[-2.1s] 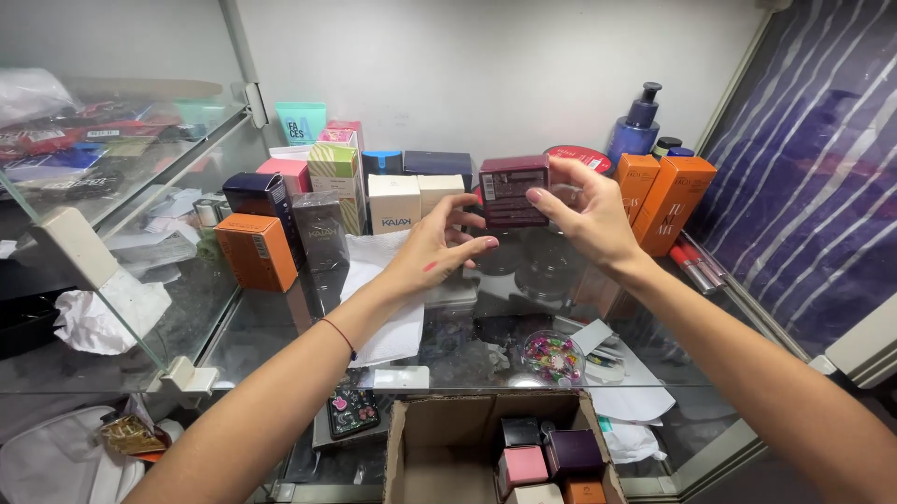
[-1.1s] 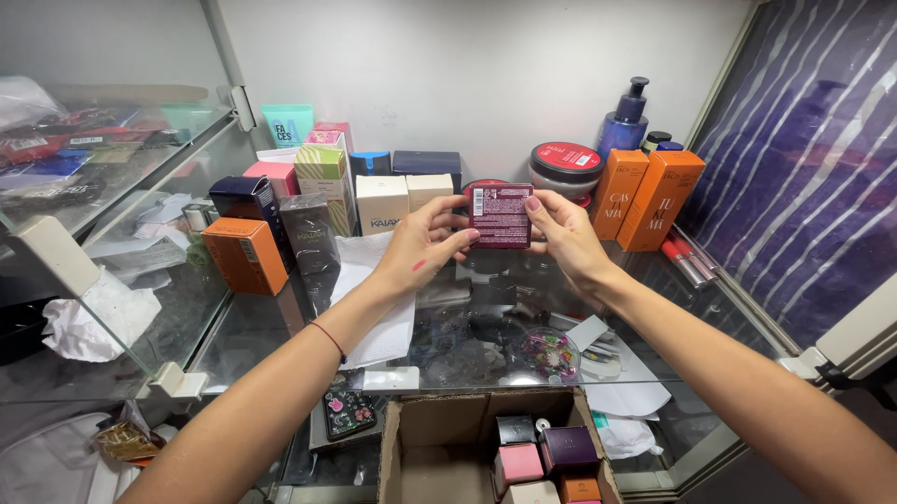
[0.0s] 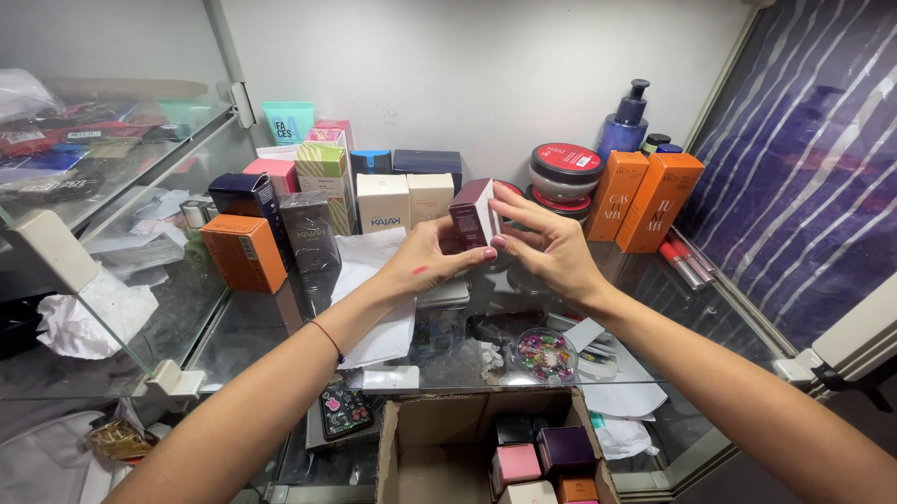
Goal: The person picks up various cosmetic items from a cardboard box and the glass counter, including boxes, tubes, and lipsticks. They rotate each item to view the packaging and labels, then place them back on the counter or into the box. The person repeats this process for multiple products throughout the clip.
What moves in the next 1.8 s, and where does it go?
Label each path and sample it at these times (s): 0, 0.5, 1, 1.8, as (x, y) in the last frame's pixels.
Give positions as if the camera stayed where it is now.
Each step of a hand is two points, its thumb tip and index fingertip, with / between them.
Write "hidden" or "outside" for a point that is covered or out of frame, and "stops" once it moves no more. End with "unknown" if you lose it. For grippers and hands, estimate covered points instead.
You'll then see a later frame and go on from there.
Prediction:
maroon and white square box: (476, 216) (491, 220) (487, 215) (489, 230)
left hand: (501, 255)/(494, 222) (486, 230)/(484, 203) (477, 222)/(475, 199) (482, 259)/(474, 223)
right hand: (490, 241)/(489, 200) (490, 241)/(509, 172) (497, 241)/(520, 177) (493, 255)/(510, 178)

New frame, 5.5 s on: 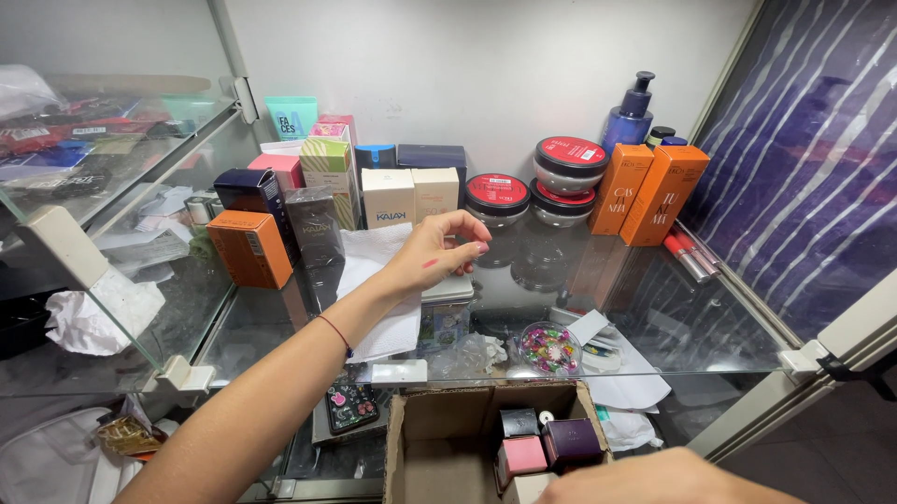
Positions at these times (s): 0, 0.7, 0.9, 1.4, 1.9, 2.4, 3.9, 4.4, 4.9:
slim orange Castanha box: (619, 189) (619, 189) (618, 195) (560, 193) (501, 209) (500, 211) (501, 190) (509, 191) (513, 199)
left hand: (484, 248)/(486, 242) (484, 243)/(482, 241) (483, 243)/(482, 241) (488, 256)/(482, 218) (488, 250)/(481, 216) (485, 247)/(480, 215) (464, 194)/(481, 198) (488, 218)/(483, 211) (497, 252)/(494, 215)
right hand: outside (636, 190)/(627, 151) (630, 198)/(629, 160) (573, 181)/(568, 137) (534, 166)/(522, 151) (536, 165)/(522, 158) (527, 188)/(532, 141) (537, 170)/(543, 140) (547, 157)/(540, 143)

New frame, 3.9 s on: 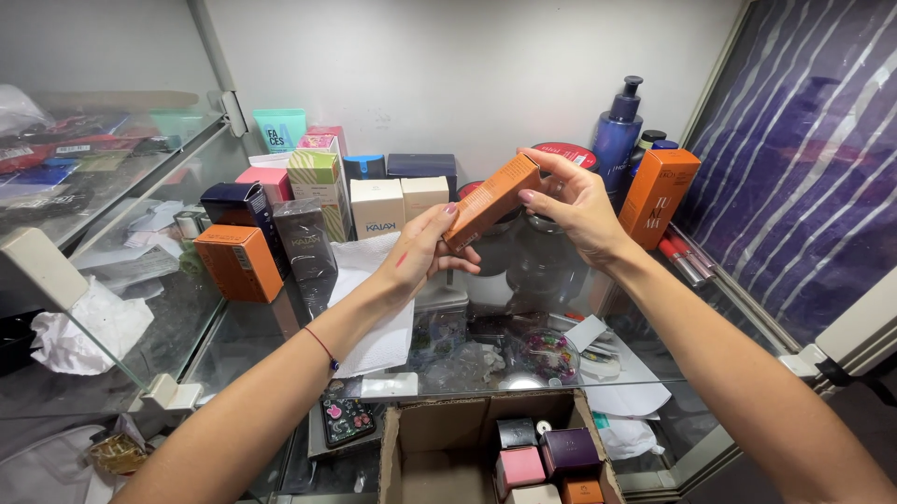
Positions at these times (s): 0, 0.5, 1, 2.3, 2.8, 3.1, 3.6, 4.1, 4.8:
orange Tukuma box: (657, 197) (657, 197) (657, 197) (657, 197) (657, 197) (657, 197) (657, 197) (655, 208) (509, 215)
left hand: (455, 204)/(473, 208) (479, 228)/(475, 221) (489, 262)/(486, 224) (483, 273)/(488, 248) (484, 272)/(489, 250) (486, 273)/(489, 252) (486, 267)/(488, 255) (486, 266)/(488, 254) (487, 270)/(478, 223)
right hand: (518, 197)/(522, 150) (527, 180)/(533, 149) (537, 166)/(530, 152) unknown

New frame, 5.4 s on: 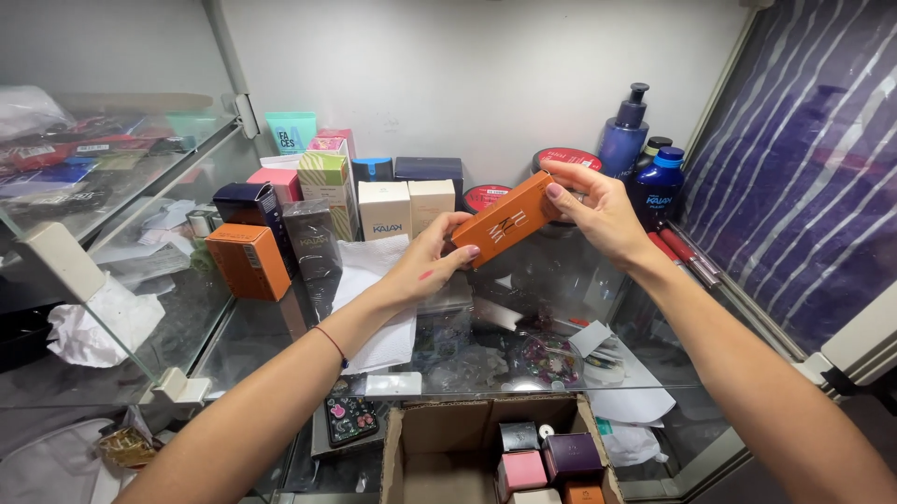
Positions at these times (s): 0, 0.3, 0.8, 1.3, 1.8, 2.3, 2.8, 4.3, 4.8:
left hand: (479, 250)/(475, 218) (482, 250)/(476, 219) (498, 279)/(478, 205) (481, 231)/(474, 207) (465, 204)/(482, 224) (491, 247)/(482, 221) (489, 245)/(483, 222) (472, 219)/(486, 243) (476, 220)/(488, 241)
right hand: (548, 185)/(541, 163) (548, 183)/(545, 162) (545, 185)/(546, 164) (540, 196)/(543, 150) (538, 199)/(535, 167) (551, 176)/(549, 161) (552, 176)/(548, 162) outside unknown

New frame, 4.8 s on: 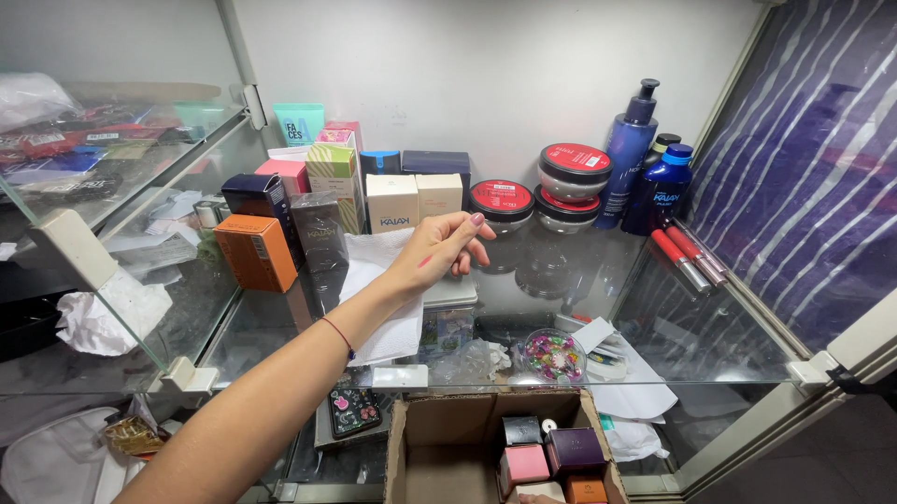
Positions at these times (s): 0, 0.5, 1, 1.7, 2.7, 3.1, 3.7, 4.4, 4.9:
cream box with pink lettering: (440, 195) (440, 195) (440, 195) (458, 203) (503, 197) (503, 197) (515, 198) (511, 183) (504, 192)
left hand: (483, 215)/(494, 237) (484, 219)/(496, 241) (499, 252)/(498, 263) (509, 260)/(503, 273) (492, 232)/(483, 222) (490, 230)/(482, 220) (501, 251)/(470, 180) (481, 210)/(477, 188) (470, 201)/(485, 220)

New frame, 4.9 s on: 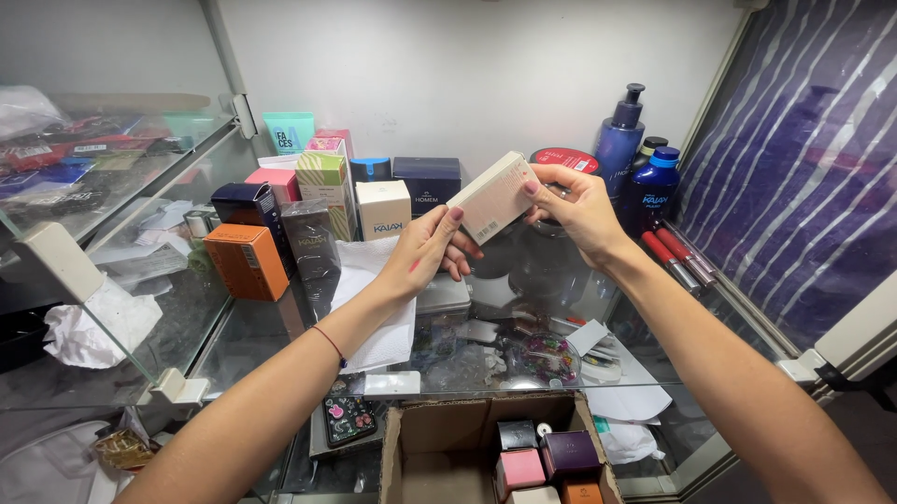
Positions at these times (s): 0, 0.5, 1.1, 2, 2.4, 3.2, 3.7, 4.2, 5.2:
cream box with pink lettering: (493, 197) (502, 211) (500, 212) (454, 486) hidden hidden hidden hidden hidden
cream Kaiak box with blue lettering: (384, 210) (384, 210) (384, 210) (384, 210) (384, 210) (384, 210) (384, 210) (384, 210) (511, 179)
left hand: (459, 207)/(476, 225) (486, 250)/(476, 225) (484, 249)/(476, 224) (444, 198)/(474, 222) (446, 200)/(476, 225) (445, 200)/(480, 224) (479, 243)/(485, 249) (465, 255)/(473, 272) (488, 247)/(461, 210)
right hand: (521, 178)/(518, 164) (524, 177)/(519, 169) (527, 176)/(520, 170) (455, 500)/(436, 463) outside unknown

